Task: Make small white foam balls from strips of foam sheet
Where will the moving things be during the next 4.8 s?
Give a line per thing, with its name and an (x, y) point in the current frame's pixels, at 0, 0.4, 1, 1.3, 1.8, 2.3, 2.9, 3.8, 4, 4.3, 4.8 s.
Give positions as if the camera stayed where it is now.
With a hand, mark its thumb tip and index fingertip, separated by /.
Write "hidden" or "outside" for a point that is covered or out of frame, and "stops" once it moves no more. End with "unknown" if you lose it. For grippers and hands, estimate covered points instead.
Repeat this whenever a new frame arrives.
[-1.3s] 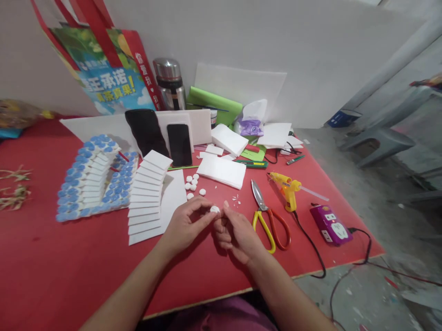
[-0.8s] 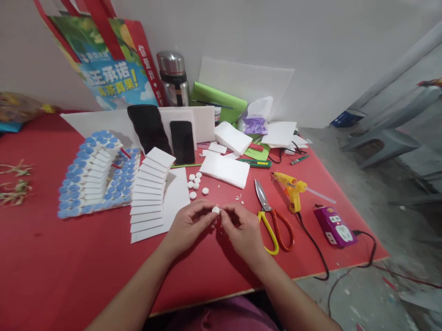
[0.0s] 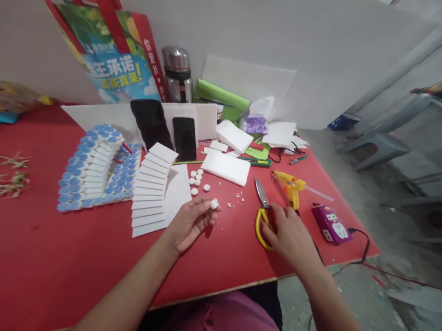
small white foam ball: (215, 203) (214, 192) (221, 197) (222, 198) (225, 198) (224, 202) (225, 204) (226, 207) (226, 207) (225, 207) (212, 194)
scissors with yellow and red handles: (267, 208) (269, 208) (240, 217) (240, 217) (239, 220) (247, 222) (266, 207) (263, 206) stops
left hand: (215, 203)/(215, 205) (214, 192)/(214, 194) (221, 199)/(218, 194) (223, 202)/(221, 199) (225, 202)/(220, 201) (225, 205)/(221, 201) (226, 208)/(225, 203) (226, 214)/(229, 210) (227, 214)/(228, 211) (227, 211)/(228, 201) (213, 197)/(216, 183)
right hand: (266, 219)/(270, 208) (274, 227)/(274, 215) (232, 230)/(240, 210) (230, 230)/(239, 212) (230, 229)/(240, 218) (238, 229)/(246, 219) (264, 215)/(269, 208) (223, 206)/(231, 218) (221, 206)/(230, 217) (227, 199)/(231, 216) (235, 198)/(226, 187)

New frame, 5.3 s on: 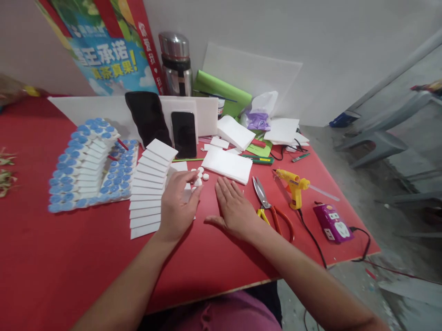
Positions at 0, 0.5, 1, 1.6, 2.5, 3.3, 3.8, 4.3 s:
scissors with yellow and red handles: (266, 206) (266, 206) (266, 205) (263, 192) (281, 203) stops
left hand: (201, 186)/(202, 175) (209, 187)/(212, 188) (221, 193)/(226, 183) (257, 224)/(249, 199) (221, 201)/(226, 182) (251, 202)/(258, 197) (284, 216)/(292, 213) (287, 210)/(291, 215)
right hand: (202, 219)/(215, 185) (200, 248)/(209, 206) (267, 219)/(269, 204) (273, 209)/(270, 195) (216, 218)/(227, 192) (219, 221)/(227, 197) (221, 214)/(225, 194) unknown

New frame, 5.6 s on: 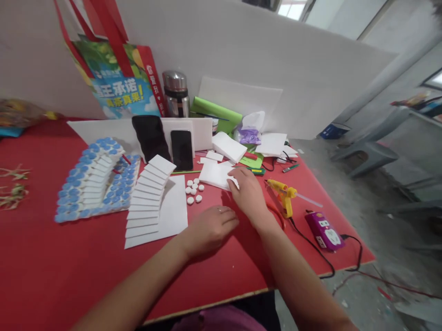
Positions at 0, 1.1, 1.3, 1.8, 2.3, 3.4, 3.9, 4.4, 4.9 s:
thin white sheet: (218, 175) (218, 175) (219, 174) (220, 175) (220, 183) (210, 199) (209, 199) (220, 197) (222, 204)
left hand: (235, 228)/(242, 228) (201, 188)/(207, 183) (203, 193)/(211, 186) (202, 194)/(210, 189) (210, 195)/(187, 158) (203, 186)/(199, 176) (203, 186)/(200, 176) (204, 186)/(203, 183) (199, 186)/(201, 184)
right hand: (233, 182)/(228, 179) (229, 188)/(230, 183) (227, 187)/(229, 184) (231, 189)/(232, 188) (228, 198)/(235, 194) (280, 247)/(273, 247) (216, 179)/(211, 180) (219, 189)/(222, 188) (220, 191)/(215, 185)

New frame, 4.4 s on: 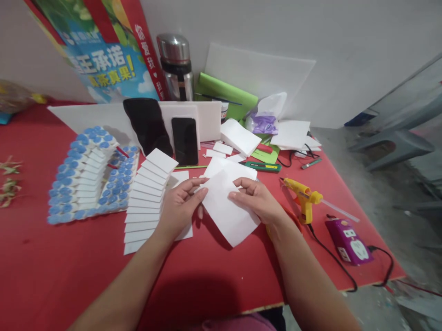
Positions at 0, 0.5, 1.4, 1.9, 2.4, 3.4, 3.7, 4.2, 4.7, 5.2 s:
thin white sheet: (230, 204) (233, 215) (231, 222) (227, 216) (230, 213) (233, 214) (230, 206) (231, 207) (240, 225) (238, 223)
left hand: (210, 189)/(208, 182) (205, 190)/(207, 186) (212, 191)/(212, 184) (213, 192)/(212, 184) (211, 193)/(209, 188) (212, 198)/(213, 193) (210, 194)/(211, 190) (207, 194)/(209, 192) (216, 205)/(218, 205) (216, 203)/(216, 205)
right hand: (228, 193)/(231, 190) (230, 196)/(223, 187) (228, 199)/(222, 201) (219, 202)/(222, 202) (224, 199)/(220, 189) (228, 200)/(224, 193) (227, 200)/(220, 192) (237, 201)/(227, 198) (214, 206)/(218, 217) (216, 205)/(219, 213)

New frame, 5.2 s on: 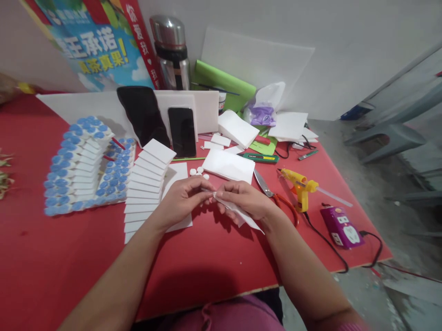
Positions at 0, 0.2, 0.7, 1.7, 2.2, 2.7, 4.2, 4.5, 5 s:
thin white sheet: (236, 211) (238, 211) (240, 211) (215, 190) (222, 191) (248, 218) (240, 220) (223, 192) (222, 190)
right hand: (214, 193)/(218, 201) (216, 193)/(217, 199) (217, 193)/(220, 199) (216, 194)/(211, 195) (216, 193)/(216, 194) (216, 193)/(222, 196) (217, 190)/(225, 192) (217, 192)/(219, 195) (217, 190)/(218, 192)

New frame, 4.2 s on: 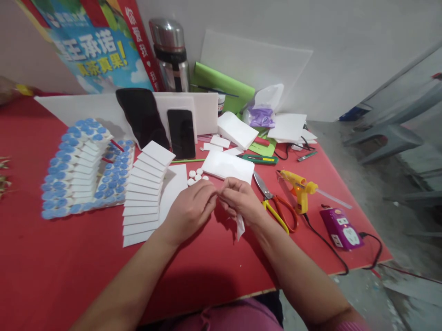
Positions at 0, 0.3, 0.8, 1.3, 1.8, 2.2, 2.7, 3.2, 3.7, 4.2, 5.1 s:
thin white sheet: (239, 222) (223, 194) (221, 192) (218, 202) (213, 189) (222, 194) (227, 218) (228, 211) (229, 213) (230, 217) (230, 217)
left hand: (214, 197)/(216, 198) (215, 186)/(210, 189) (215, 192)/(210, 192) (214, 187)/(209, 188) (214, 188)/(210, 192) (216, 189)/(213, 192) (210, 193)/(216, 195) (214, 185)/(215, 186) (213, 188)/(218, 187) (211, 193)/(218, 187) (213, 189)/(221, 188)
right hand: (217, 192)/(225, 194) (216, 194)/(218, 197) (216, 193)/(217, 194) (210, 198)/(213, 204) (216, 194)/(214, 196) (215, 191)/(219, 195) (213, 190)/(215, 196) (216, 184)/(218, 190) stops

